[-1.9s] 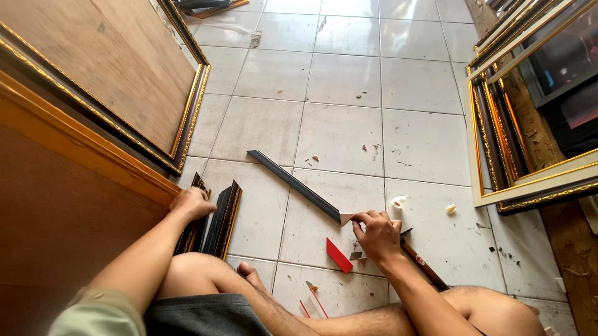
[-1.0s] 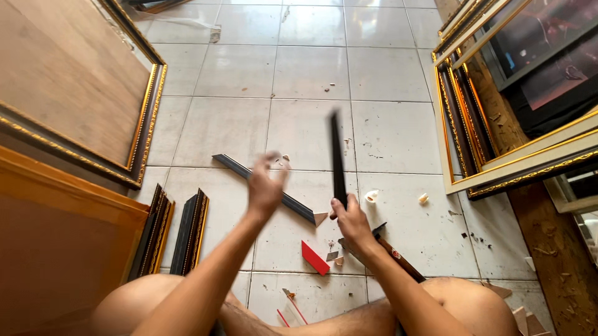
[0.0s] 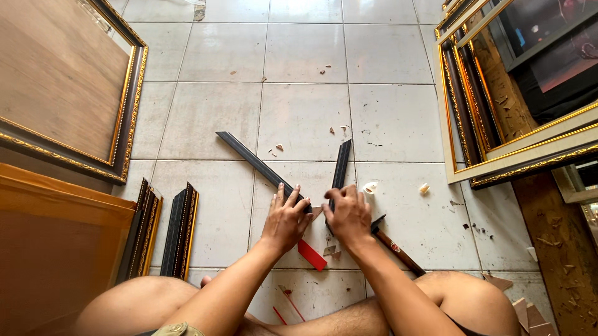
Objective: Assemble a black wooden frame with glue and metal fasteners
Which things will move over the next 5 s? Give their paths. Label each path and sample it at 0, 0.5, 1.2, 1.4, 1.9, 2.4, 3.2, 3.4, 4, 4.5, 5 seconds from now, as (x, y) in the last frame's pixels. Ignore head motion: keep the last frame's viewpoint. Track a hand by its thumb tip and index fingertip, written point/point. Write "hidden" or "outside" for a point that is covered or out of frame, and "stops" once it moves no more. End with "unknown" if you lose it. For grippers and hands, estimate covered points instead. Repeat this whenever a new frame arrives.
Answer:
small white glue bottle: (370, 189) (370, 189) (370, 189) (370, 189) (370, 189) (370, 189) (370, 189) (370, 189) (370, 189) (370, 189) (335, 206)
right hand: (327, 204)/(330, 197) (329, 194)/(326, 191) (320, 203)/(316, 198) (320, 203)/(315, 197) (318, 211)/(315, 200) (317, 211)/(314, 201) (313, 211)/(313, 200) (316, 200)/(315, 197) (317, 206)/(315, 199) (379, 197)/(398, 194) (325, 207)/(329, 207)

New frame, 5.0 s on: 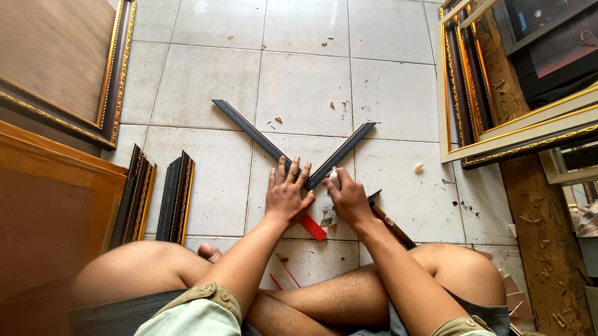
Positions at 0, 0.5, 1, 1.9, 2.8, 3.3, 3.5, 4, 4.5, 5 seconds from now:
small white glue bottle: (335, 178) (327, 183) (326, 190) (323, 188) (324, 192) (336, 182) (365, 165) stops
left hand: (311, 194)/(310, 164) (311, 192)/(310, 164) (311, 192)/(310, 165) (312, 193)/(310, 164) (312, 193)/(310, 164) (311, 193)/(309, 164) (310, 192)/(309, 165) (314, 195)/(308, 164) (296, 199)/(304, 172) (301, 185)/(306, 169)
right hand: (325, 178)/(328, 179) (320, 184)/(321, 182) (323, 193)/(325, 188) (317, 189)/(320, 187) (319, 193)/(322, 194) (328, 185)/(332, 184) (359, 168)/(362, 158) (363, 182)/(364, 177) (329, 207)/(317, 190) (327, 207)/(316, 192)

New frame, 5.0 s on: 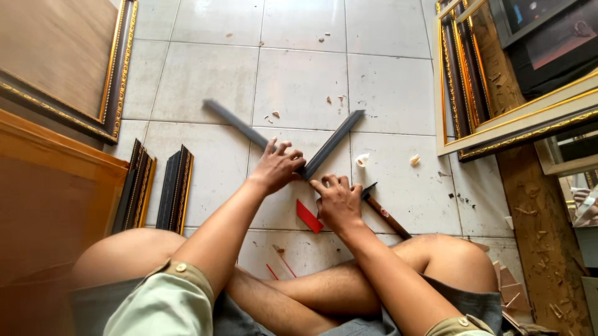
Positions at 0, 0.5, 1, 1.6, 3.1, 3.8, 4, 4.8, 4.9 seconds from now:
long black frame strip: (252, 136) (229, 132) (216, 131) (254, 126) (257, 133) (264, 134) stops
short black frame strip: (333, 143) (329, 112) (333, 92) (340, 129) (336, 144) stops
left hand: (298, 179)/(303, 164) (291, 103)/(290, 102) (289, 77)/(282, 95) (310, 152)/(317, 142) (296, 193)/(304, 172) stops
right hand: (324, 200)/(312, 186) (328, 177)/(322, 168) (324, 175)/(319, 170) (315, 195)/(309, 183) (463, 158)/(463, 158) outside outside outside outside

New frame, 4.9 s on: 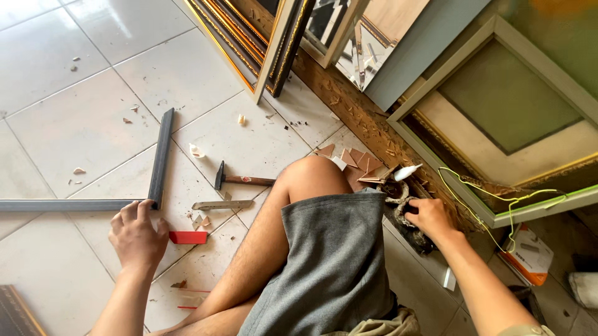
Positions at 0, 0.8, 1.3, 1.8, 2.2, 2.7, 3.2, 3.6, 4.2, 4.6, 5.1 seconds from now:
long black frame strip: (73, 205) (64, 204) (66, 206) (78, 204) (78, 204) (70, 205) (65, 206) (68, 204) (69, 205) (49, 208) (49, 208)
bunch of small metal fasteners: (408, 209) (327, 124) (295, 127) stops
bunch of small metal fasteners: hidden hidden hidden hidden (411, 212) (411, 210) (414, 210) (337, 124) (300, 126) stops
left hand: (162, 223)/(152, 202) (161, 225)/(151, 205) (159, 223)/(150, 205) (159, 217)/(154, 205) (162, 220)/(155, 206) (163, 221)/(154, 205) (162, 219)/(154, 205) (164, 222)/(155, 207) (162, 223)/(154, 208) (102, 201)/(99, 198) (149, 237)/(145, 205)
right hand: (405, 217)/(405, 208) (322, 130)/(324, 123) (304, 121)/(304, 116) (422, 211)/(420, 213) (407, 219)/(411, 206) (407, 216)/(412, 203) (411, 215)/(412, 209) (333, 130)/(334, 125) (313, 124)/(310, 117) (308, 120)/(310, 117) (179, 194)/(167, 189)

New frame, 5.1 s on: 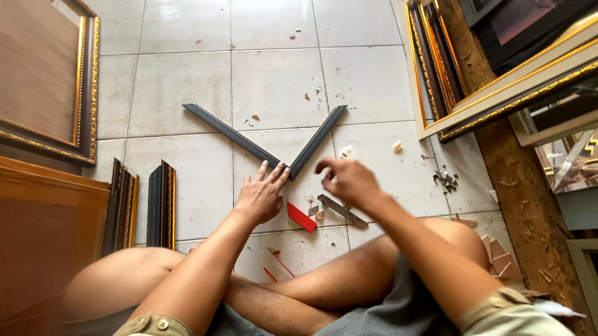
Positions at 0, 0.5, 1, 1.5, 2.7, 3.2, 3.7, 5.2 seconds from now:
wooden-handled hammer: (375, 203) (375, 203) (375, 203) (375, 203) (375, 203) (375, 203) (375, 203) (310, 177)
left hand: (277, 198)/(287, 171) (278, 194)/(288, 164) (281, 202)/(291, 174) (286, 204)/(293, 176) (292, 208)/(293, 177) (290, 208)/(289, 178) (290, 207)/(291, 180) (287, 204)/(291, 181)
right hand: (325, 182)/(317, 172) (309, 195)/(295, 187) (307, 193)/(294, 186) (302, 168)/(299, 162) (312, 174)/(308, 166) (307, 185)/(299, 175) (327, 181)/(318, 173) (305, 180)/(298, 158)

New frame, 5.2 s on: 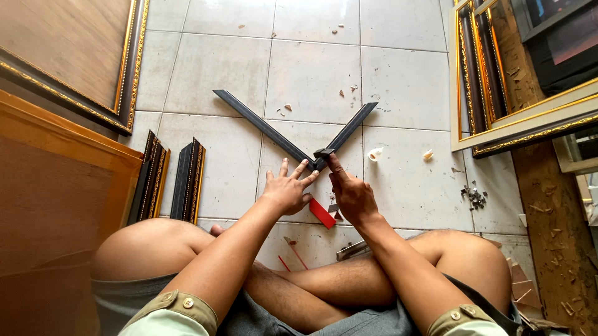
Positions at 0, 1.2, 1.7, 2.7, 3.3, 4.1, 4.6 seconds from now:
wooden-handled hammer: (338, 174) (331, 181) (360, 182) (364, 190) stops
left hand: (310, 197)/(316, 175) (310, 196)/(315, 176) (312, 199)/(318, 175) (307, 191)/(309, 165) stops
right hand: (332, 177)/(329, 153) (325, 179)/(319, 159) (354, 178)/(356, 175) (475, 183)/(482, 185) (391, 174)/(385, 164) (321, 166)/(319, 164) (319, 167)/(317, 164)

